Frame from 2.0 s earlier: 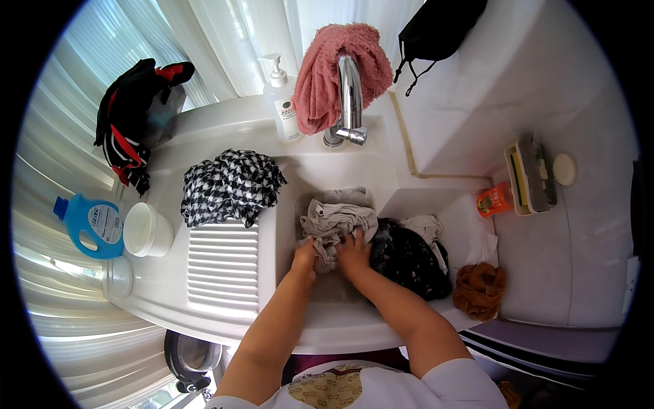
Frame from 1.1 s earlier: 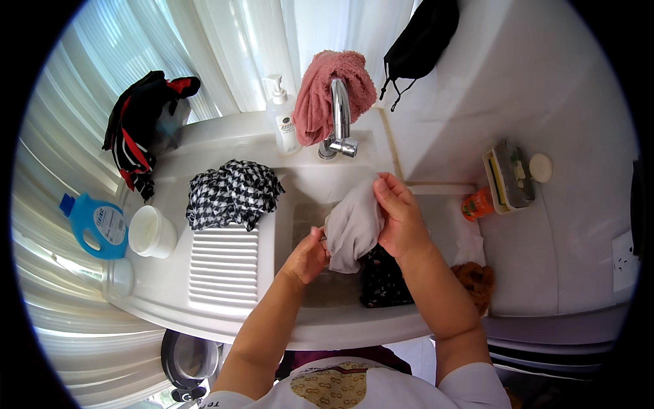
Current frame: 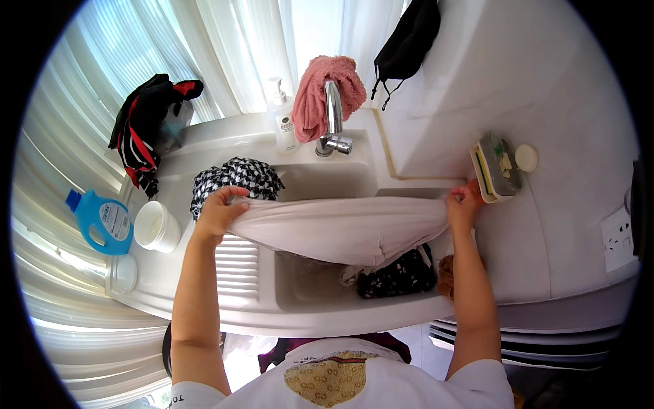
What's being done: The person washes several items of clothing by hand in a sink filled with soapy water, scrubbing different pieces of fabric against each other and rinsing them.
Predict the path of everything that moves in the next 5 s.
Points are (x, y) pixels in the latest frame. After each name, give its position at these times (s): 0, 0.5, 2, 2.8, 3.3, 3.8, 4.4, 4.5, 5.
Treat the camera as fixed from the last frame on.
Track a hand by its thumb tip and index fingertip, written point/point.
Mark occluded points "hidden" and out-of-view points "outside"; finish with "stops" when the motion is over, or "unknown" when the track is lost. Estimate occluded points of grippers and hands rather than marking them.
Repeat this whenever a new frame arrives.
pale beige garment: (342, 230) (322, 221) (324, 262) (322, 249) (321, 258) (321, 256) (318, 244) stops
left hand: (247, 206)/(247, 193) (213, 134)/(211, 124) (319, 236)/(307, 235) (306, 230)/(321, 234) (309, 232)/(314, 235) (311, 237)/(293, 235) (304, 224)/(326, 226) (306, 229)/(326, 231) (313, 229)/(321, 230)
right hand: (450, 195)/(452, 192) (411, 149)/(406, 145) (325, 250)/(325, 242) (310, 249)/(317, 247) (328, 226)/(333, 228) (325, 246)/(330, 236) (311, 253)/(313, 245) (318, 239)/(324, 236) (312, 241)/(317, 242)

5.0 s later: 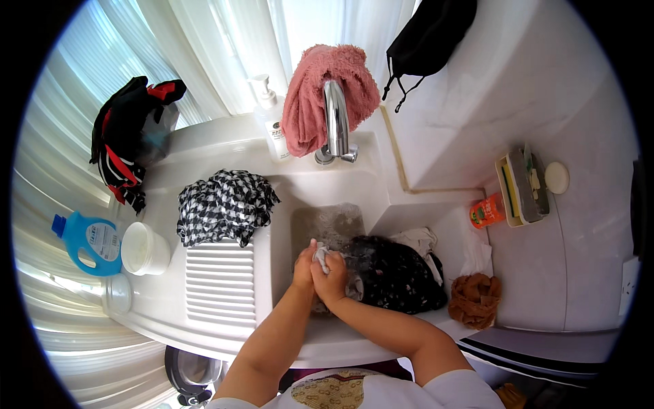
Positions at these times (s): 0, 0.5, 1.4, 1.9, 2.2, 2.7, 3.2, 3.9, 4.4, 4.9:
pale beige garment: (324, 259) (328, 274) (325, 258) (326, 264) (325, 256) (333, 245) (331, 256) (323, 249) (320, 238) (320, 265)
left hand: (317, 245)/(325, 245) (316, 265)/(306, 249) (314, 247)/(326, 248) (315, 250)/(322, 253) (309, 242)/(292, 238) (317, 248)/(318, 257) (320, 243)/(333, 238) (311, 241)/(326, 245) (308, 255)/(310, 253) (316, 252)/(295, 256)
right hand: (315, 260)/(321, 259) (329, 265)/(332, 249) (332, 246)/(334, 247) (312, 266)/(319, 271) (330, 246)/(342, 224) (335, 266)/(336, 257) (345, 252)/(340, 243) (310, 263)/(322, 262) (356, 251)/(349, 242) (329, 290)/(318, 270)

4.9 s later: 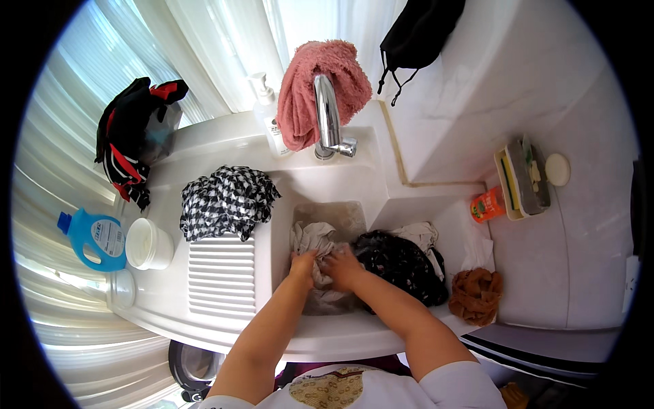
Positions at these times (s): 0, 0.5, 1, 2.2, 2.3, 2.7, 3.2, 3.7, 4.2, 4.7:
pale beige garment: (321, 261) (325, 262) (325, 247) (321, 258) (323, 258) (342, 248) (341, 259) (334, 250) (327, 250) (326, 243)
left hand: (317, 248)/(296, 251) (316, 246)/(330, 243) (314, 238)/(328, 238) (314, 241)/(333, 245) (315, 243)/(331, 244) (331, 235)/(350, 229) (317, 240)/(346, 244) (316, 241)/(314, 229) (315, 232)/(318, 232) (322, 233)/(313, 229)
right hand: (330, 285)/(319, 266) (334, 265)/(321, 250) (321, 253)/(330, 241) (336, 267)/(336, 267) (337, 266)/(340, 266) (364, 228)/(347, 225) (352, 232)/(341, 227) (350, 231)/(331, 228) (323, 247)/(328, 230) (339, 227)/(333, 228)

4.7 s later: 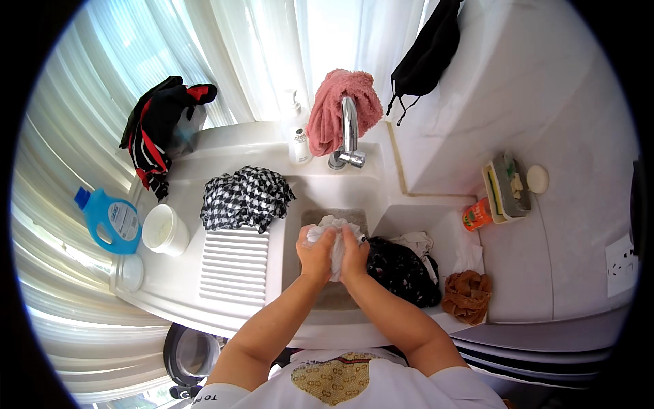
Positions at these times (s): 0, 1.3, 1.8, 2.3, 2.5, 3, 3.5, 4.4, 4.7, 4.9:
pale beige garment: (334, 240) (297, 244) (237, 191) (240, 202) stops
black floral garment: (403, 271) (403, 271) (403, 271) (406, 274) (392, 275) (368, 289) (385, 278) (379, 287) (385, 268) (394, 269)
white garment with dark striped trim: (417, 243) (417, 243) (417, 243) (417, 243) (417, 243) (417, 243) (417, 243) (340, 236) (328, 241) (333, 243)
left hand: (332, 230)/(324, 227) (273, 224)/(273, 224) (248, 204)/(242, 185) (253, 214)/(242, 191) (304, 237)/(302, 216) (351, 266)/(347, 254) (383, 289)/(373, 276) (315, 231)/(322, 241) (318, 244)/(308, 247) (324, 251)/(311, 252)
right hand: (346, 226)/(341, 228) (313, 221)/(304, 230) (257, 218)/(251, 193) (347, 265)/(352, 242) (395, 292)/(396, 275) (357, 281)/(356, 278) (370, 239)/(369, 240) (343, 233)/(348, 217) (360, 297)/(347, 274) (383, 275)/(373, 263)

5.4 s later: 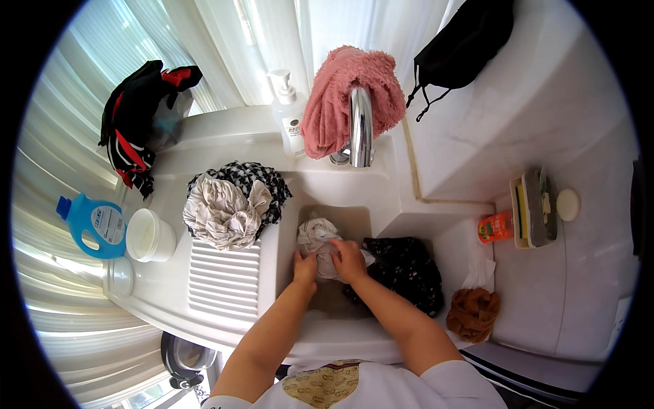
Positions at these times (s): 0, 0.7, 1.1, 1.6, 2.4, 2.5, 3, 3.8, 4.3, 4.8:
white garment with dark striped trim: (322, 245) (328, 255) (327, 261) (323, 250) (326, 262) (330, 259) (333, 253) (332, 271) (329, 269) (336, 257)
left hand: (314, 251)/(301, 251) (317, 243)/(332, 241) (311, 244)/(321, 246) (318, 259)/(306, 243) (315, 247)/(330, 249) (318, 246)/(333, 246) (315, 247)/(317, 246) (310, 247)/(307, 246) (311, 244)/(327, 249) (319, 247)/(329, 249)
right hand: (329, 263)/(329, 247) (331, 254)/(334, 246) (318, 256)/(323, 262) (329, 275)/(328, 257) (316, 276)/(322, 267) (334, 256)/(340, 253) (354, 233)/(361, 234) (337, 264)/(344, 259) (316, 274)/(323, 268) (324, 253)/(330, 263)

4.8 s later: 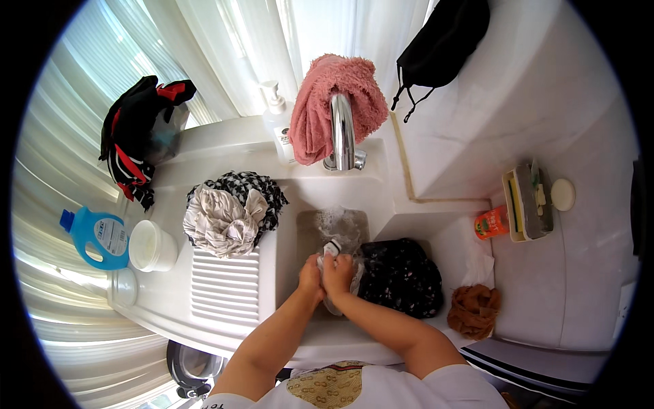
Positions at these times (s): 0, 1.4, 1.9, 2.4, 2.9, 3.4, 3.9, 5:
white garment with dark striped trim: (333, 261) (331, 255) (322, 254) (320, 274) (324, 265) (334, 262) (323, 275) (330, 238)
left hand: (317, 253)/(327, 254) (312, 248)/(316, 245) (324, 275)/(314, 262) (312, 256)/(322, 254) (313, 247)/(325, 251) (318, 251)/(319, 252) (315, 251)/(331, 259) (316, 253)/(300, 251)
right hand: (322, 258)/(328, 267) (345, 234)/(351, 235) (332, 283)/(331, 256) (330, 284)/(323, 273) (321, 263)/(329, 256) (343, 236)/(351, 235) (326, 286)/(327, 277) (340, 271)/(339, 255)

